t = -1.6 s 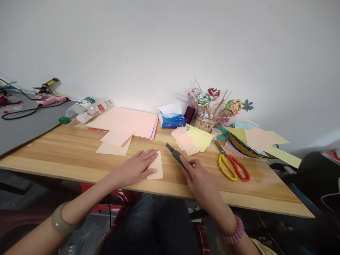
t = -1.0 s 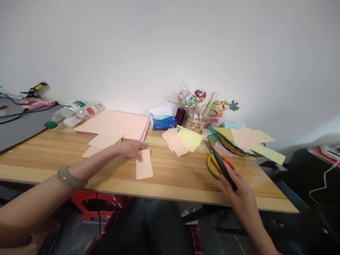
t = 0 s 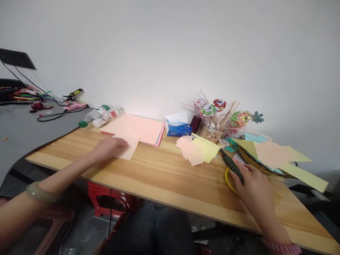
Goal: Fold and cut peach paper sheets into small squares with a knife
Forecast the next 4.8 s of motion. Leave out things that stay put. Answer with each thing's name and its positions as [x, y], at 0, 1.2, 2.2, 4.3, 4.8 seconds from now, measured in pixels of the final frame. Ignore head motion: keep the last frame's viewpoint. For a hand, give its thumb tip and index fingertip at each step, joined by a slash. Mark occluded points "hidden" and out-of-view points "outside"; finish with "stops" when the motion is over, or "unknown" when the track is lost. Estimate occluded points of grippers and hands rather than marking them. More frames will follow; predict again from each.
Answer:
dark green utility knife: [232, 166] [237, 174] stops
right hand: [233, 171]/[236, 161] [187, 187]/[190, 183] [191, 191]/[193, 182] unknown

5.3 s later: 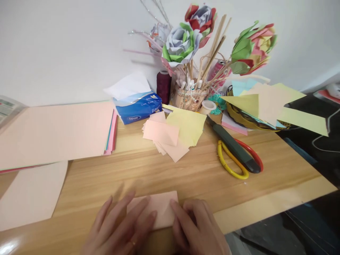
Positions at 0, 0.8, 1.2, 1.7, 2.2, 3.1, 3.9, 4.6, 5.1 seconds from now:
dark green utility knife: [234, 147] [234, 147] [234, 147] [234, 147] [234, 147] [229, 137] outside outside outside
peach paper sheet: [154, 210] [153, 215] [148, 220] [147, 231] [147, 225] [103, 215] [116, 226] stops
left hand: [133, 227]/[149, 214] outside/[144, 229] outside/[126, 238] outside/[168, 237] outside [101, 243]/[119, 211] [117, 230]/[135, 198] [124, 238]/[133, 197] [124, 238]/[132, 196]
right hand: [183, 213]/[171, 201] outside/[163, 226] [187, 253]/[173, 230] [177, 241]/[174, 224] [176, 238]/[175, 225] [230, 147]/[233, 137] outside outside outside

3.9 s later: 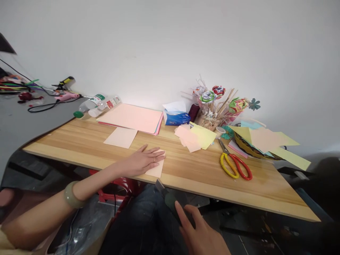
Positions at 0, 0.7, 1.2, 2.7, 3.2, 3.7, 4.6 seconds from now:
dark green utility knife: [172, 202] [176, 199] [177, 198] [178, 178] [177, 177] [177, 174] [176, 168]
peach paper sheet: [156, 164] [155, 166] [156, 165] [158, 156] stops
left hand: [158, 164]/[167, 157] [159, 170]/[165, 158] [159, 170]/[165, 157] [161, 161]/[165, 148] unknown
right hand: [189, 223]/[175, 203] [192, 222]/[178, 198] [193, 220]/[180, 196] [186, 193]/[178, 176] [189, 194]/[178, 175] [190, 193]/[177, 172] [189, 190]/[176, 167]

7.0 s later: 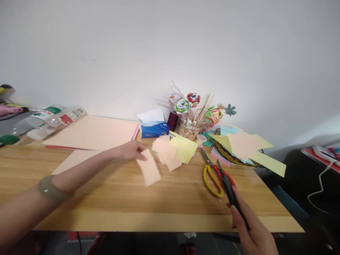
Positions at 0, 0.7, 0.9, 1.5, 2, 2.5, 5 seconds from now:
dark green utility knife: [231, 192] [217, 166] [216, 165] [220, 175] stops
peach paper sheet: [149, 167] [167, 153] stops
peach paper sheet: [73, 160] [84, 166] [88, 175] [133, 213] [136, 201] [136, 204] [138, 203]
left hand: [147, 160]/[142, 159] [90, 151]/[89, 151] [97, 197]/[95, 172] [110, 225]/[127, 208] [119, 211]/[119, 211] [118, 209]/[117, 204] [119, 207]/[122, 203]
right hand: [232, 209]/[233, 188] [218, 173]/[215, 165] [217, 173]/[218, 160] [146, 230]/[141, 206] [153, 202]/[161, 182] [160, 209]/[153, 196] [159, 207]/[154, 198]

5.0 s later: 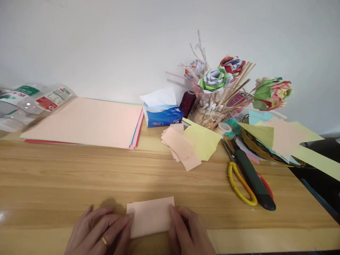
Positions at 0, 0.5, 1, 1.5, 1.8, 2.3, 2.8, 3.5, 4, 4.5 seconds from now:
dark green utility knife: [254, 178] [254, 178] [254, 178] [254, 178] [254, 178] [254, 178] [254, 178] [248, 165] [240, 156] [246, 188]
peach paper sheet: [151, 217] [151, 216] [152, 215] [151, 219] [152, 217] [152, 217] [150, 217] [117, 211] [125, 200] [127, 201]
left hand: [127, 223]/[130, 217] [123, 221]/[129, 218] [123, 219]/[151, 219] [147, 251]/[160, 227] outside/[147, 230] outside/[131, 227] outside/[131, 230] [103, 246]/[117, 213] [130, 204]/[142, 188] [126, 243]/[144, 188]
right hand: [178, 221]/[169, 207] [177, 219]/[169, 206] [184, 220]/[174, 204] outside/[163, 226] outside/[165, 224] outside/[176, 221] outside/[162, 235] [246, 194]/[244, 175] [244, 169]/[248, 160] [256, 229]/[260, 194]

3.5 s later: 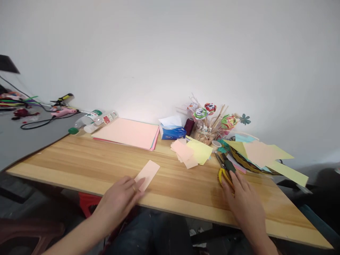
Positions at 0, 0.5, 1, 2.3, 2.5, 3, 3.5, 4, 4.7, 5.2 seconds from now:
dark green utility knife: [231, 169] [229, 166] [225, 178] [176, 218] [175, 216] [174, 214] [176, 215] [177, 212] [176, 206] [176, 203]
peach paper sheet: [147, 176] [148, 177] [149, 178] [153, 181] stops
left hand: [140, 190]/[146, 179] [151, 179]/[158, 173] [147, 202]/[160, 173] [151, 192]/[158, 184] [155, 182]/[159, 176] [155, 191]/[162, 183] [153, 193]/[163, 188] [154, 194]/[161, 175] unknown
right hand: [226, 183]/[226, 172] [229, 173]/[234, 168] [226, 195]/[228, 175] [186, 237]/[177, 214] [185, 236]/[177, 212] [187, 234]/[177, 211] [187, 235]/[179, 212] [186, 230]/[178, 207] [184, 222]/[177, 201] [182, 217]/[176, 198]

